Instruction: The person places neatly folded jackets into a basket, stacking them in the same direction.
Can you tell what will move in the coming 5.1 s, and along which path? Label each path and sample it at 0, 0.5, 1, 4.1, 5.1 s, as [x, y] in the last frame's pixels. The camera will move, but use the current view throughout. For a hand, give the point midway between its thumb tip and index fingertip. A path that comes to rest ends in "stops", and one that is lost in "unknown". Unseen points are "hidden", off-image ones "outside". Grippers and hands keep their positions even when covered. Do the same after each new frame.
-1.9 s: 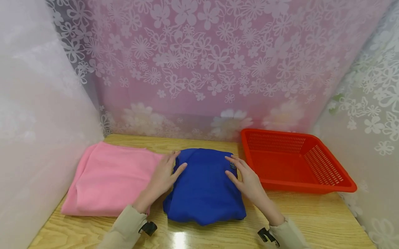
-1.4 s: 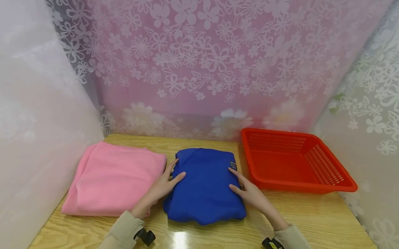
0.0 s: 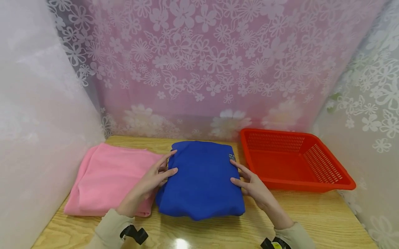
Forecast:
folded blue jacket: [201, 179] [207, 167] [234, 151] [282, 159] [283, 160]
left hand: [181, 159] [185, 147] [211, 130] [279, 167] [240, 155]
right hand: [235, 169] [243, 157] [271, 141] [307, 170] [253, 152]

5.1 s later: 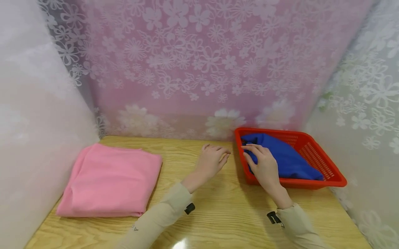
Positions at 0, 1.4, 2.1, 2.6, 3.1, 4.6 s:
folded pink jacket: [110, 181] [110, 181] [115, 181] [121, 181] [134, 180] [165, 179]
left hand: [234, 154] [104, 163] [99, 173] [106, 174] [115, 176] [148, 175]
right hand: [247, 151] [161, 176] [141, 191] [149, 191] [163, 189] [194, 190]

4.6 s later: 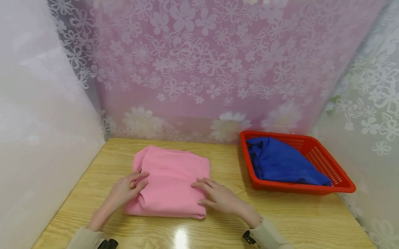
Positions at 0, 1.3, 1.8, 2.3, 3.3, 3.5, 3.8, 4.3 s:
folded pink jacket: [170, 182] [198, 184] [198, 184] [198, 184] [198, 179] [197, 176] [198, 170] [213, 159]
left hand: [153, 177] [181, 178] [175, 176] [173, 173] [172, 167] [170, 164] [170, 158] [185, 147]
right hand: [199, 193] [227, 196] [232, 189] [229, 180] [233, 174] [233, 170] [236, 163] [253, 152]

